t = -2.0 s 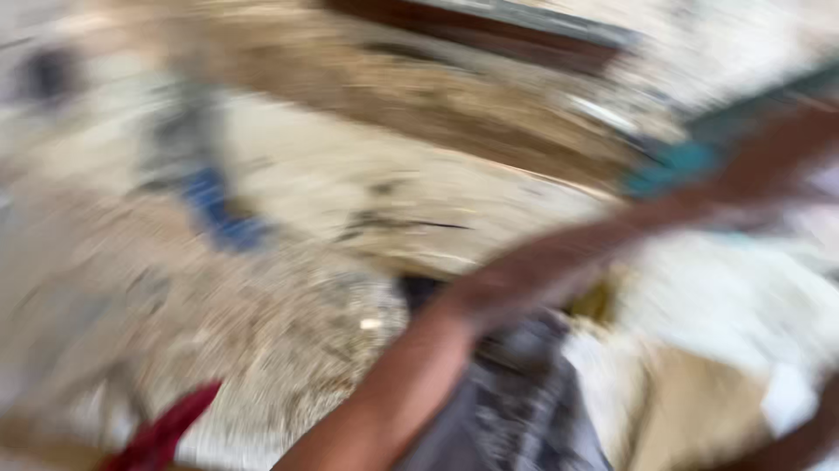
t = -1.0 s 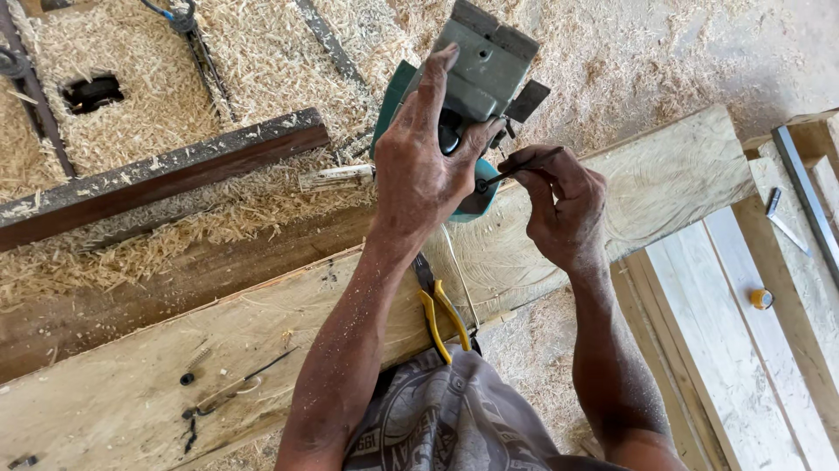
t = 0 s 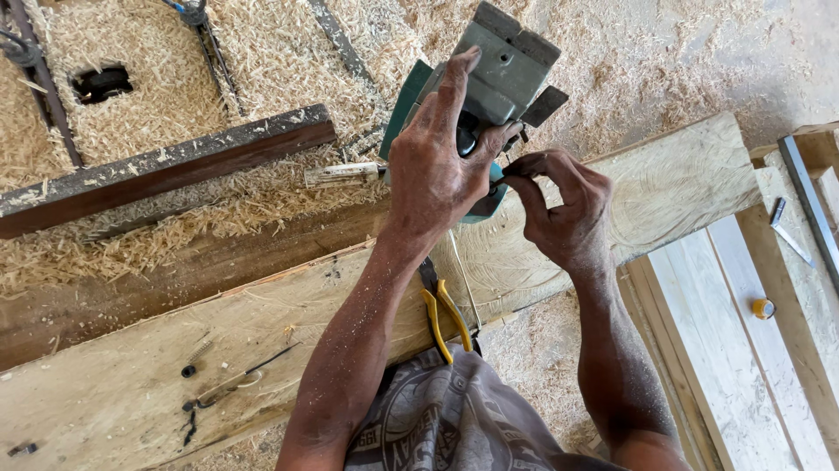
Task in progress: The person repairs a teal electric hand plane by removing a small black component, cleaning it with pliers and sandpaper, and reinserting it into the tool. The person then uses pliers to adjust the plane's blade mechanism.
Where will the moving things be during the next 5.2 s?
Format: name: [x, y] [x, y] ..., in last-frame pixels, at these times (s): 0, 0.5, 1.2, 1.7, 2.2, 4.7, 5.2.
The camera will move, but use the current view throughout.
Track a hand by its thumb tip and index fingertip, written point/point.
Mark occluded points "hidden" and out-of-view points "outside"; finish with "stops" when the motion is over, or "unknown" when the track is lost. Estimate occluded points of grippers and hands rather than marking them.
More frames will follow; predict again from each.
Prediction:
right hand: [509, 173]/[517, 171] [496, 178]/[517, 173] [493, 183]/[506, 181] [496, 190]/[503, 187] [497, 181]/[510, 182] [431, 275]/[423, 267] [426, 291]/[419, 280]

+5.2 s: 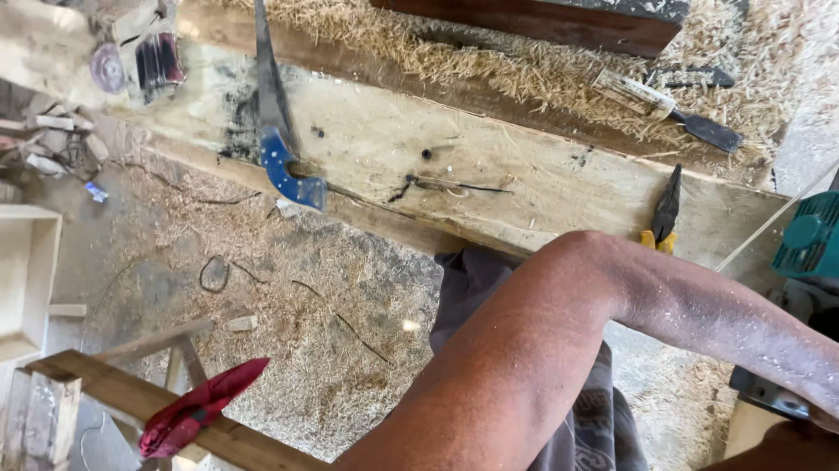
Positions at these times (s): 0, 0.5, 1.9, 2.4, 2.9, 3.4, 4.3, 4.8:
small black component: hidden hidden [399, 165] [405, 179] [428, 196] [498, 244] [497, 232] [496, 229]
right hand: [715, 230]/[717, 216] [708, 230]/[714, 214] [441, 183]/[438, 180] [419, 189]/[415, 183] [436, 204]/[439, 194] [506, 250]/[517, 240] [513, 247]/[510, 243] [510, 244]/[507, 237]

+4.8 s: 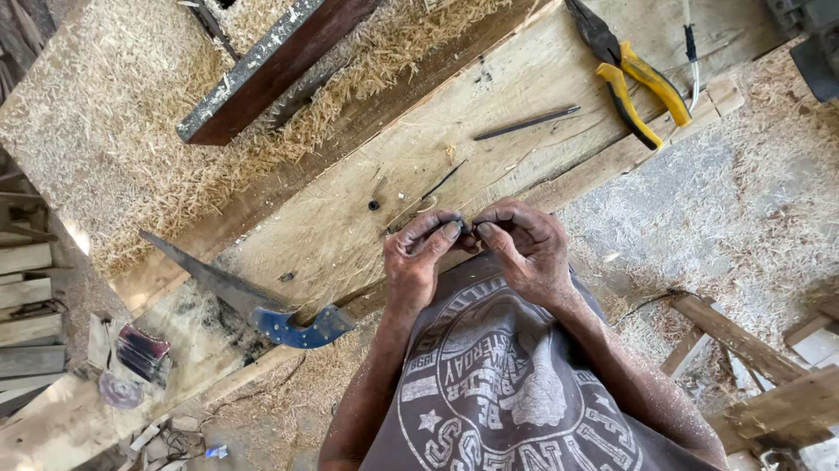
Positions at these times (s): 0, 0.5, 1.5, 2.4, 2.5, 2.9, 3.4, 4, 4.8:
thin metal rod tool: [527, 123] [527, 123] [527, 123] [527, 123] [539, 136] [543, 147] [548, 177] [555, 175] [524, 153]
yellow-handled pliers: [621, 68] [621, 68] [621, 68] [621, 68] [621, 68] [621, 68] [621, 68] [621, 68] [628, 92]
small black component: [464, 228] [462, 225] [460, 221] [445, 210] [442, 211] [438, 210] [435, 201] [452, 203] [455, 211]
left hand: [453, 232]/[458, 219] [445, 225]/[455, 216] [452, 222]/[459, 217] [429, 212]/[443, 207] [427, 212]/[440, 206] [423, 211]/[435, 204] [429, 210]/[436, 198] [463, 211]/[459, 197] [464, 214]/[462, 202]
right hand: [488, 229]/[479, 226] [492, 225]/[484, 219] [473, 231]/[468, 214] [555, 147]/[561, 119] [559, 143]/[565, 119] [566, 152]/[574, 141] [570, 183]/[576, 179] [572, 161]/[572, 167] [621, 135]/[670, 87]

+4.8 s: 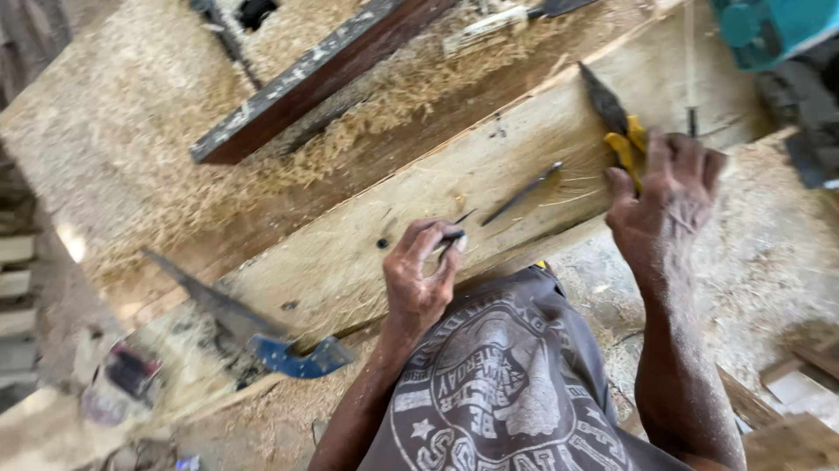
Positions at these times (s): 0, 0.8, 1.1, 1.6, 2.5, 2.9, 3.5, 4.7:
yellow-handled pliers: [623, 133] [538, 291] [530, 303] [524, 302] [524, 308] [526, 307] [529, 305] [534, 297]
right hand: [616, 172]/[662, 131] [556, 318]/[550, 309] [546, 326]/[542, 325] [541, 325]/[532, 326] [541, 335]/[518, 328] [540, 335]/[518, 327] [542, 335]/[521, 330] [545, 326]/[538, 331]

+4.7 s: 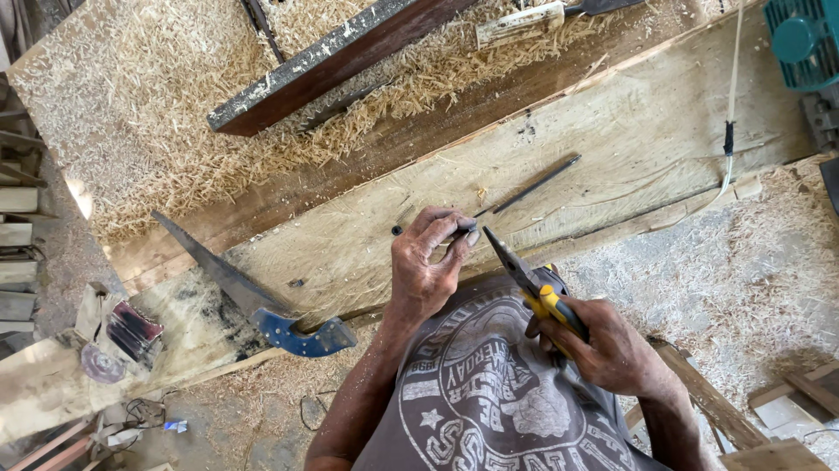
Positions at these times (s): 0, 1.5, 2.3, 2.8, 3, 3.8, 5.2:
yellow-handled pliers: [539, 293] [531, 291] [578, 208] [608, 158] [630, 137] [610, 175] [610, 175]
small black component: [465, 229] [457, 223] [461, 229] [451, 265] [436, 275] [424, 270] [334, 273]
left hand: [475, 236]/[474, 224] [448, 224]/[459, 218] [463, 235]/[479, 225] [468, 264]/[481, 261] [456, 272]/[467, 270] [448, 270]/[450, 249] [337, 274]/[334, 266]
right hand: [542, 325]/[534, 330] [541, 321]/[535, 316] [585, 237]/[582, 242] [617, 164]/[638, 167] [641, 138]/[671, 151] [537, 213]/[537, 199] [440, 266]/[433, 258]

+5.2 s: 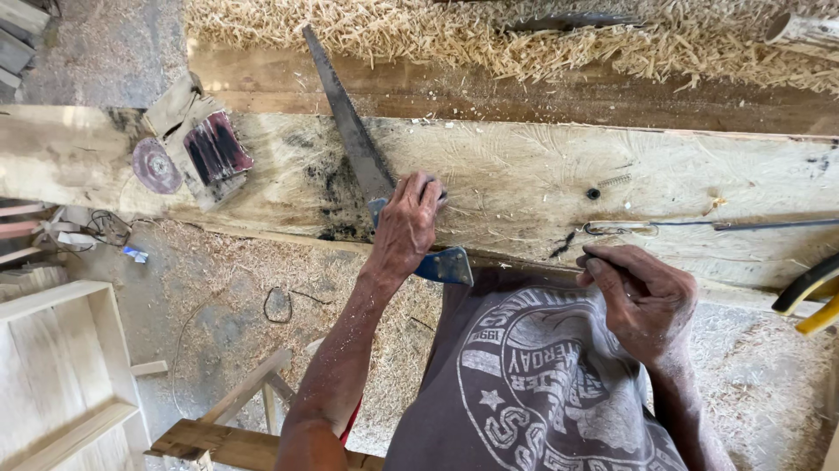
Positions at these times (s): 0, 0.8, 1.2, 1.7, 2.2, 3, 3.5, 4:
small black component: [440, 195] [439, 180] [461, 188] [606, 259] [763, 257] [645, 191] [628, 202] [687, 220]
small black cap: [583, 262] [592, 265] [595, 267] [612, 268] outside outside [790, 316] [731, 290]
left hand: [437, 196]/[439, 187] [442, 187]/[436, 178] [461, 192]/[461, 184] [590, 267]/[597, 260] [755, 258]/[760, 250] [666, 189]/[672, 178] [626, 203]/[638, 190] [709, 301]/[739, 287]
right hand: [595, 261]/[590, 249] [601, 271]/[598, 255] [606, 272]/[600, 258] [618, 280]/[616, 260] outside outside [806, 325]/[810, 319] [735, 301]/[737, 286]

